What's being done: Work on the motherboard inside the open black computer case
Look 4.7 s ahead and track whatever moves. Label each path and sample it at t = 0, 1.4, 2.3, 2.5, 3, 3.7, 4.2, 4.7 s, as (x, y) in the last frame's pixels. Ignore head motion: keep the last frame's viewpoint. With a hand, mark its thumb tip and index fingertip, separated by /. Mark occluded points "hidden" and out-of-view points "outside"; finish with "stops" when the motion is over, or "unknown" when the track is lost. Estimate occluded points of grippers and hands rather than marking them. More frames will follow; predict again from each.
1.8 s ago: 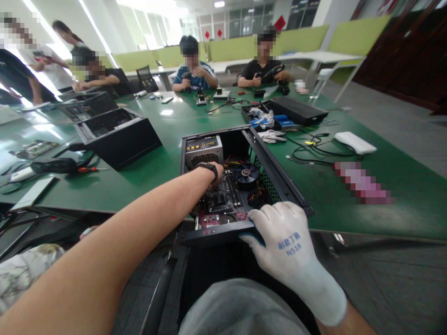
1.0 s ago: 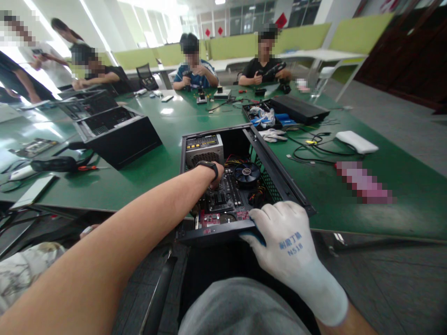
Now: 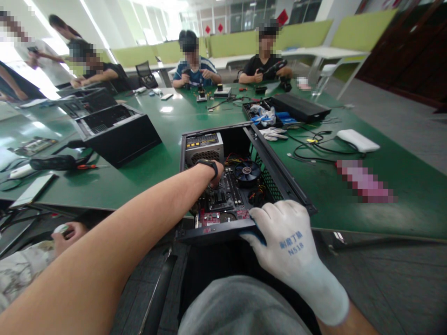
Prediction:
open black computer case with motherboard: (239, 184) (239, 184) (239, 184) (239, 185) (239, 184) (231, 171) (220, 123) (221, 122)
left hand: (212, 191)/(215, 179) (215, 193)/(217, 181) (210, 189)/(216, 179) (211, 190)/(215, 180) (216, 191)/(215, 181) (232, 151)/(224, 156) (209, 124)/(210, 136) (199, 129)/(199, 136)
right hand: (244, 230)/(253, 218) (245, 230)/(252, 218) (245, 231)/(252, 218) (244, 230)/(252, 218) (245, 231)/(252, 217) (240, 204)/(249, 193) (223, 136)/(231, 128) (221, 136)/(228, 128)

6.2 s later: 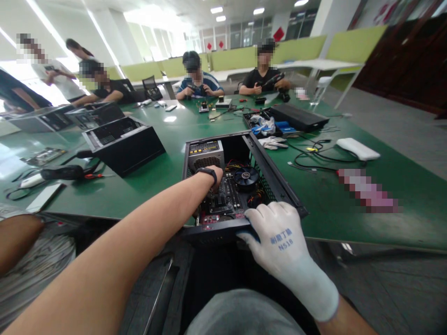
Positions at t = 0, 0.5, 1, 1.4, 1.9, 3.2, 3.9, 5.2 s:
open black computer case with motherboard: (237, 189) (238, 189) (237, 189) (237, 189) (237, 189) (235, 189) (219, 137) (232, 182)
left hand: (213, 195)/(216, 184) (213, 194)/(216, 182) (214, 192)/(216, 182) (214, 193)/(217, 182) (214, 193)/(216, 183) (231, 170)/(224, 170) (207, 131)/(205, 141) (223, 180)/(222, 171)
right hand: (242, 230)/(249, 220) (242, 230)/(249, 219) (242, 231)/(248, 219) (242, 231)/(249, 219) (242, 231)/(248, 218) (242, 227)/(249, 217) (224, 146)/(232, 139) (240, 219)/(247, 208)

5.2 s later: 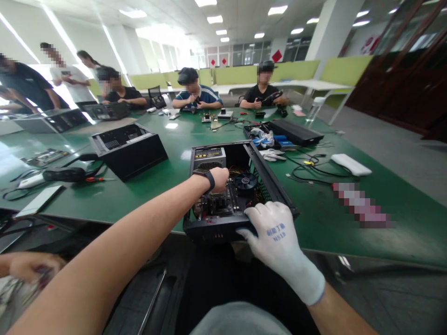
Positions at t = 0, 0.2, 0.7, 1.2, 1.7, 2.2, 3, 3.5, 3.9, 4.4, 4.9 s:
open black computer case with motherboard: (234, 192) (238, 197) (240, 199) (240, 198) (240, 198) (240, 198) (239, 198) (239, 199) (230, 171) (223, 140) (224, 145)
left hand: (224, 189)/(223, 180) (220, 196)/(219, 190) (213, 202)/(218, 194) stops
right hand: (241, 228)/(249, 217) (244, 241)/(251, 229) (244, 242)/(251, 230) (244, 242)/(251, 230) (243, 242)/(250, 229) (244, 243)/(252, 230) (244, 241)/(252, 230) (243, 238)/(251, 227) (235, 188)/(243, 179) (224, 149)/(231, 142) (224, 156)/(231, 149)

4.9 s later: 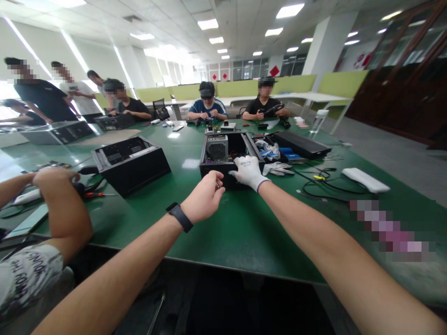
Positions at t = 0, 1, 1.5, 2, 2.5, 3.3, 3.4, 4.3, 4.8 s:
open black computer case with motherboard: (230, 160) (252, 223) stops
left hand: (223, 189)/(225, 178) (226, 226)/(227, 212) (223, 225)/(225, 212) stops
right hand: (230, 171)/(238, 164) (263, 283)/(270, 267) stops

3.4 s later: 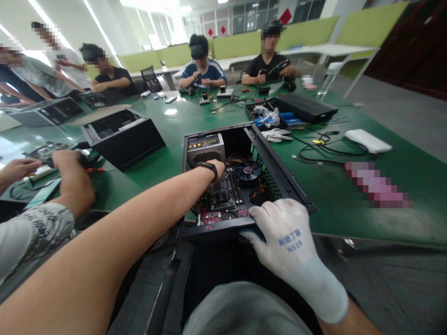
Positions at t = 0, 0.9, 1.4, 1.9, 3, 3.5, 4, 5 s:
open black computer case with motherboard: (239, 183) (240, 184) (240, 184) (237, 185) (219, 121) (222, 130) (231, 175) (238, 187)
right hand: (246, 229)/(253, 217) (246, 229)/(254, 216) (245, 229)/(252, 216) (243, 230)/(253, 218) (219, 129)/(228, 122) (221, 147)/(230, 139) (237, 209)/(247, 200) (242, 232)/(252, 220)

